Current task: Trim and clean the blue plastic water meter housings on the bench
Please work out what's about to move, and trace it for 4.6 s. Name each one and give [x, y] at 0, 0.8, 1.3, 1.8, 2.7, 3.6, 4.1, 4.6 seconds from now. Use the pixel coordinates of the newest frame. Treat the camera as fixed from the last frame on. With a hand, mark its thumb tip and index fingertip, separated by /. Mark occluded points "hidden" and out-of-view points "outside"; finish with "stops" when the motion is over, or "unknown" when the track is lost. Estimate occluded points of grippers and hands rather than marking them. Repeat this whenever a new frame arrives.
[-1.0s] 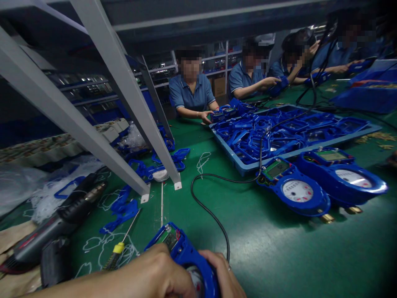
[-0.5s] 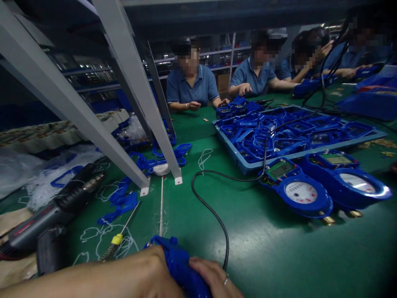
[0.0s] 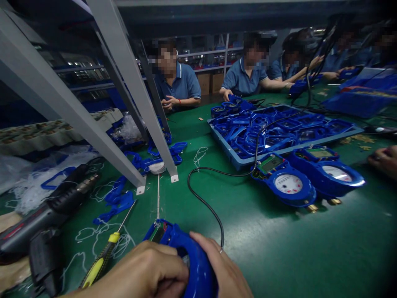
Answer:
blue water meter: [184, 262] [191, 251] [190, 254] [181, 252] [189, 257] [193, 269] [195, 272] [197, 281]
left hand: [175, 281]/outside [179, 288]/[191, 219] [173, 274]/[193, 229] [155, 270]/[175, 220] [179, 274]/[200, 221] [192, 260]/[197, 237] outside/[202, 238] outside/[203, 245]
right hand: [192, 288]/[190, 235] [211, 275]/[207, 222] [197, 291]/[200, 227] outside/[192, 234] outside/[201, 225] [208, 259]/[209, 262] [211, 259]/[210, 266] [202, 269]/[200, 274]

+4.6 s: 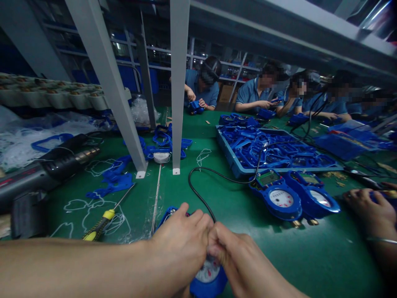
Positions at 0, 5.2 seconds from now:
blue water meter: [201, 263] [203, 253]
left hand: [186, 279]/[205, 235] [212, 247]/[201, 260]
right hand: [212, 251]/[209, 256] [196, 285]/[207, 239]

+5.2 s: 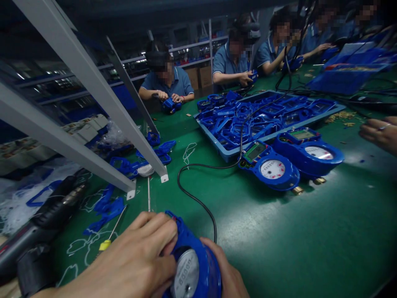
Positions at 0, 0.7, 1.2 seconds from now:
left hand: [177, 265]/[168, 283] [187, 262]/[182, 271] [173, 294]/outside

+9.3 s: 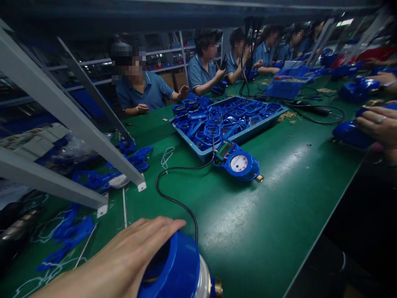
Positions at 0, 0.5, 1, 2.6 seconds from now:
blue water meter: [175, 270] [170, 267] [146, 224] [144, 218]
left hand: outside/[176, 229] outside/[163, 221] [152, 229]/[156, 182] [138, 227]/[143, 183]

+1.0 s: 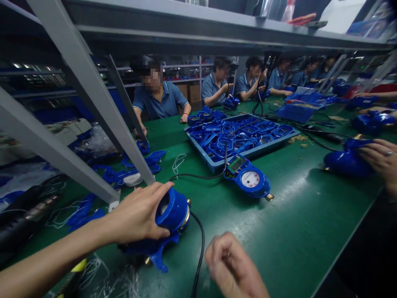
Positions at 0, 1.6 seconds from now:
left hand: [167, 228]/[173, 184] [155, 224]/[162, 183]

